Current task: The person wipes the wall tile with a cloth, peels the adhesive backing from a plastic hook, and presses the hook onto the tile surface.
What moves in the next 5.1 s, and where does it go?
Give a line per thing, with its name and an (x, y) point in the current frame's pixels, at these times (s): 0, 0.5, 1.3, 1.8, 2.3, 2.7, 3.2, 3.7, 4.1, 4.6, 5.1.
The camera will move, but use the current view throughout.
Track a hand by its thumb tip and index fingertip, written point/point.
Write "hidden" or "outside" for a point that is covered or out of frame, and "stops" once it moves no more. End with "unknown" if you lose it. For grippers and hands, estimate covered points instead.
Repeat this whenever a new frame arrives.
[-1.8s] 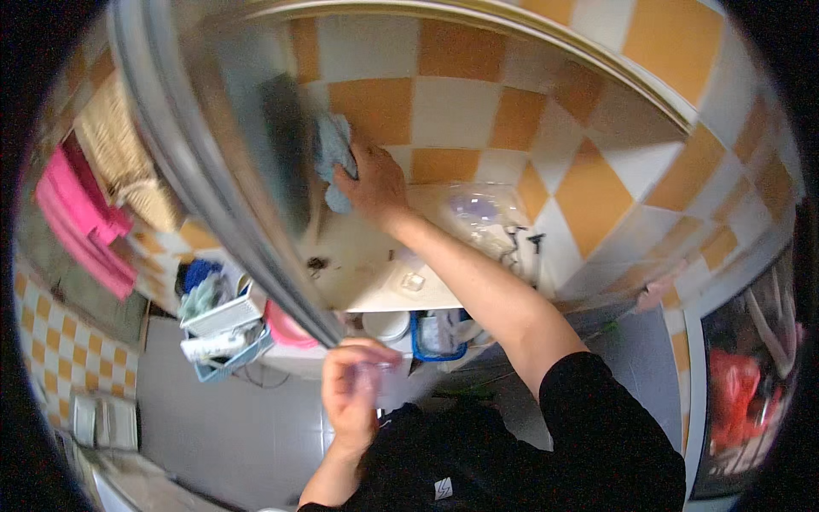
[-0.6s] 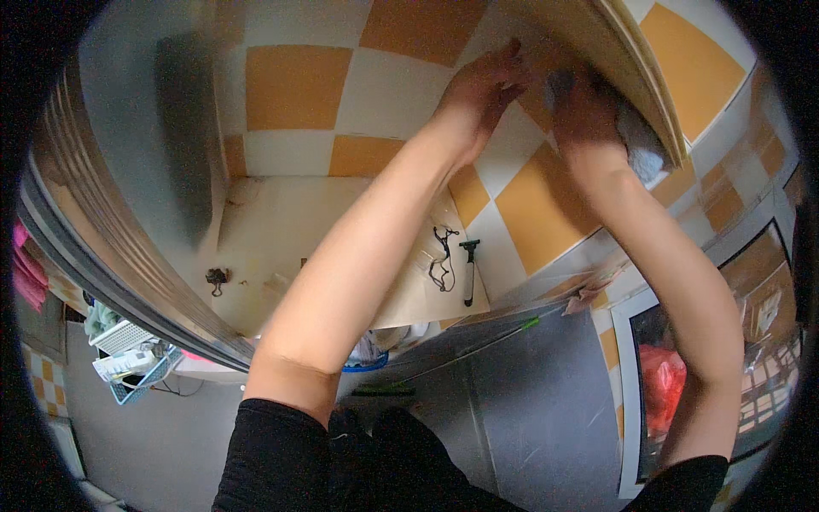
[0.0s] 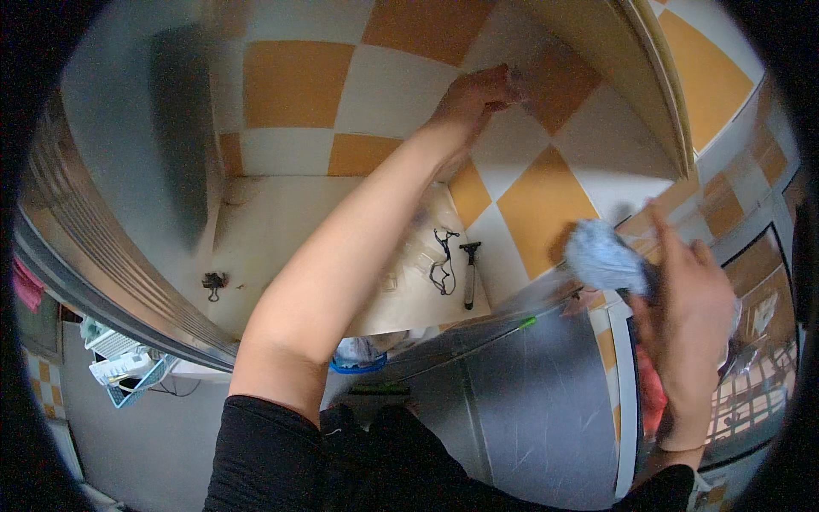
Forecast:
light blue cloth: (612, 260) (667, 226) (694, 193) (705, 183) (691, 189) (684, 189) (689, 187) (697, 182) (695, 191) (691, 183) (695, 182)
clear plastic adhesive hook: (514, 87) (547, 116) (583, 119) (584, 115) (556, 101) (552, 97) (547, 92) (522, 71) hidden hidden hidden
cream shelf board: (614, 51) (614, 51) outside (585, 16) outside (428, 9) outside outside outside outside outside
left hand: (516, 83)/(519, 71) (540, 108)/(543, 102) (583, 120)/(575, 56) (584, 116)/(572, 47) (551, 111)/(558, 58) (506, 75)/(540, 57) (555, 86)/(572, 58) (536, 85)/(556, 47) (517, 72)/(550, 53) (534, 66)/(564, 53) (546, 66)/(572, 54)
right hand: (650, 289)/(657, 212) (678, 237)/(708, 172) (687, 160)/(702, 138) (695, 150)/(707, 131) (689, 163)/(699, 141) (667, 170)/(693, 140) (684, 165)/(700, 137) (693, 160)/(704, 135) (688, 163)/(704, 138) (687, 165)/(699, 128) (690, 166)/(701, 124)

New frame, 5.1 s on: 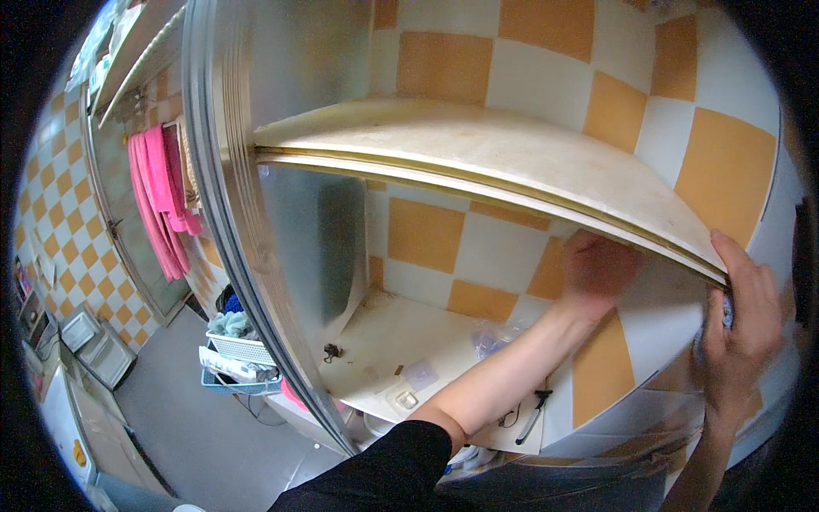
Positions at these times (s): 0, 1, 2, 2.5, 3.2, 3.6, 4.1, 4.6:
clear plastic adhesive hook: hidden hidden (640, 251) (650, 264) (678, 270) (683, 276) (658, 309) (633, 318)
cream shelf board: (493, 160) (519, 171) (648, 187) (626, 177) (584, 159) (634, 177) (650, 186) (641, 185)
left hand: (595, 223)/(619, 205) (586, 226)/(613, 206) (635, 253)/(644, 231) (637, 255)/(653, 247) (663, 251)/(670, 246) (671, 258)/(678, 251) (647, 292)/(651, 280) (622, 310)/(623, 283)
right hand: (726, 293)/(723, 241) (721, 289)/(718, 241) (736, 271)/(738, 238) (727, 269)/(726, 237) stops

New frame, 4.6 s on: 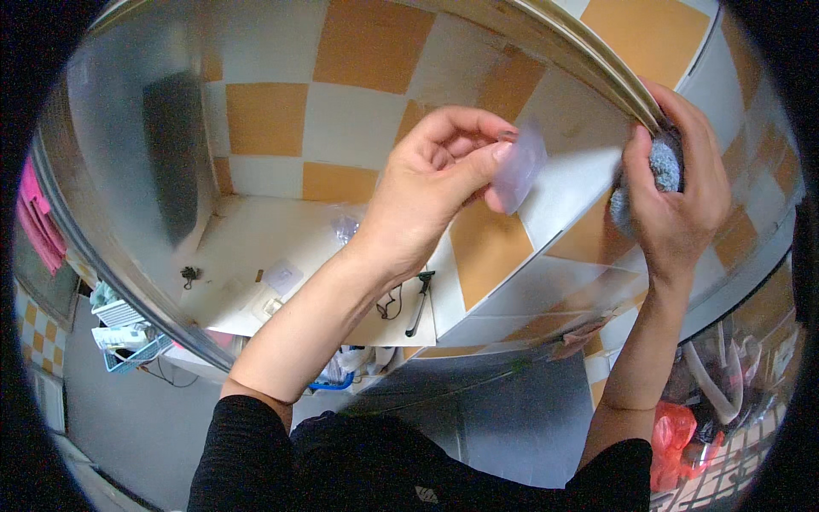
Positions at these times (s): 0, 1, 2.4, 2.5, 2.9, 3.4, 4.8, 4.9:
light blue cloth: (660, 169) (655, 165) (647, 195) (649, 196) (647, 198) (646, 199) (666, 193) (666, 194)
clear plastic adhesive hook: (518, 168) (473, 179) (597, 136) (602, 136) stops
cream shelf board: (518, 15) outside (550, 25) (552, 25) (555, 29) (555, 28) (539, 12) (536, 10)
left hand: (502, 156)/(501, 128) (455, 171)/(457, 150) (581, 121)/(592, 108) (584, 123)/(596, 111) (582, 112)/(596, 99) (584, 107)/(594, 97) (594, 105)/(597, 92) (596, 104)/(600, 91)

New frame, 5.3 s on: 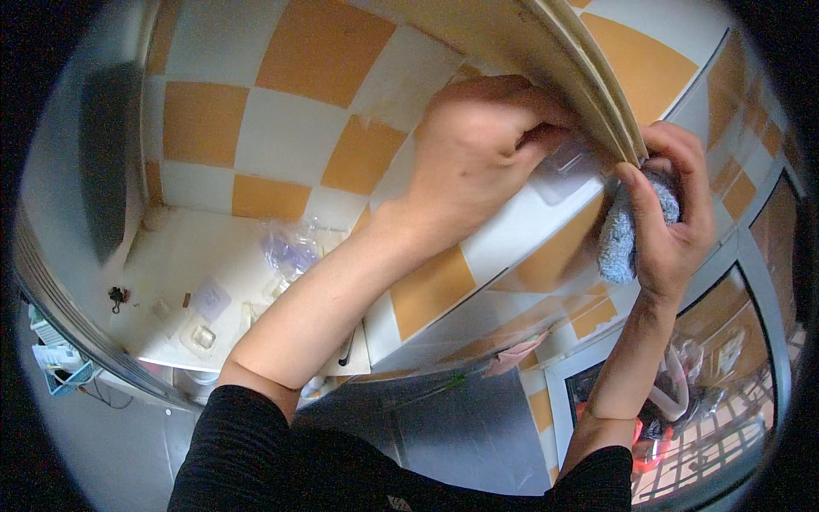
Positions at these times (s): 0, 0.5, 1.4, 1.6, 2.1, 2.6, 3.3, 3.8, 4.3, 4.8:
clear plastic adhesive hook: (563, 170) (571, 170) (573, 165) (573, 167) (579, 165) (579, 166) (575, 154) (574, 166) stops
cream shelf board: (505, 32) (498, 26) (497, 26) (495, 30) (488, 26) (489, 24) (479, 21) (462, 5) outside outside
left hand: (554, 135)/(563, 122) (559, 140)/(566, 128) (555, 138)/(565, 122) (556, 137)/(568, 121) (569, 157)/(564, 130) (571, 167)/(562, 130) (571, 167)/(558, 148) (571, 165)/(569, 139) (569, 165)/(562, 141) (557, 175)/(553, 149)

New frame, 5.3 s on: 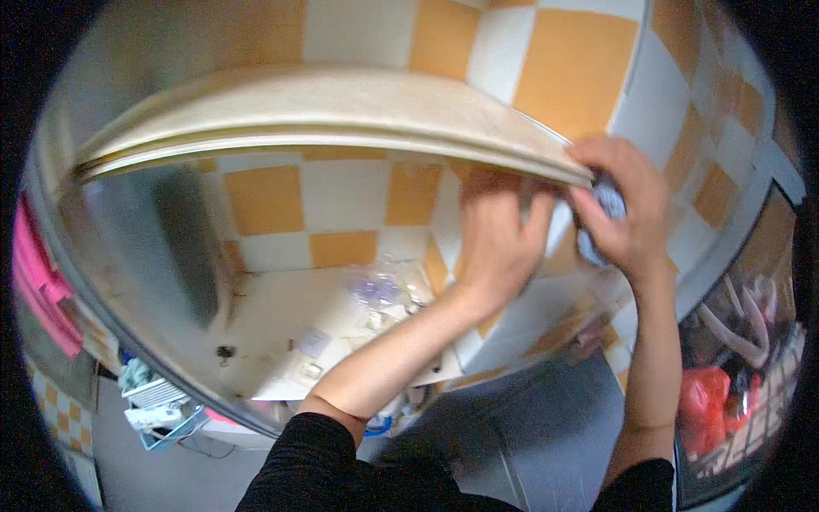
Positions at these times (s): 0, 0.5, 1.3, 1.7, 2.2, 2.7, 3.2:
light blue cloth: (601, 215) (611, 196) (618, 187) (617, 186) (617, 187) (616, 195) (597, 209)
clear plastic adhesive hook: (537, 192) (553, 161) (517, 133) (566, 134) (572, 130) hidden hidden
cream shelf board: (352, 113) (350, 47) (377, 44) (383, 41) (388, 43) (339, 37) (320, 78)
left hand: (549, 191)/(548, 169) (558, 166)/(542, 147) (525, 136)/(521, 128) (579, 135)/(562, 122) (576, 127)/(565, 120) (572, 138)/(557, 115) (555, 179)/(536, 149)
right hand: (585, 176)/(584, 147) (603, 132)/(610, 103) (608, 120)/(619, 91) (609, 120)/(617, 91) (607, 125)/(611, 99) (608, 133)/(607, 96) (606, 145)/(593, 103)

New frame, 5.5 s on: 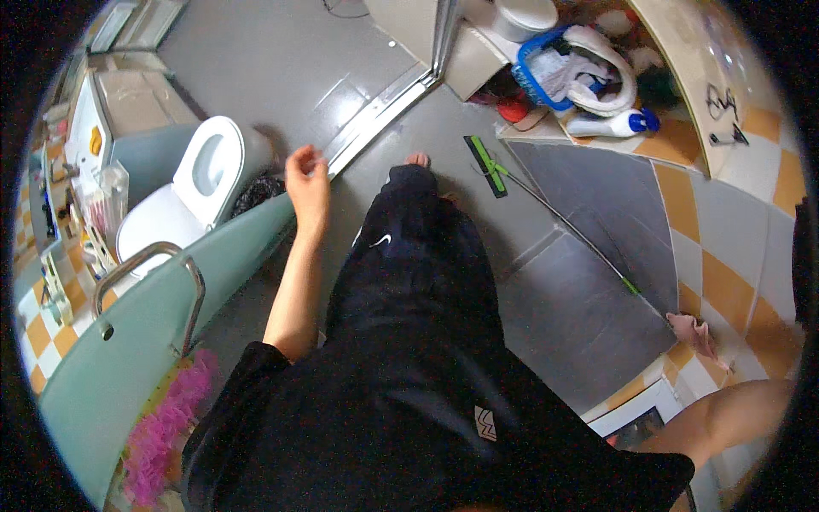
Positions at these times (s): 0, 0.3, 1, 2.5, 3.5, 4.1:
light blue cloth: hidden (748, 293) (418, 146) (592, 347) hidden hidden
clear plastic adhesive hook: hidden hidden (406, 125) (577, 303) hidden hidden
left hand: (319, 160)/(310, 149) (356, 223)/(352, 218) (366, 242)/(356, 224) (558, 290)/(577, 272) unknown

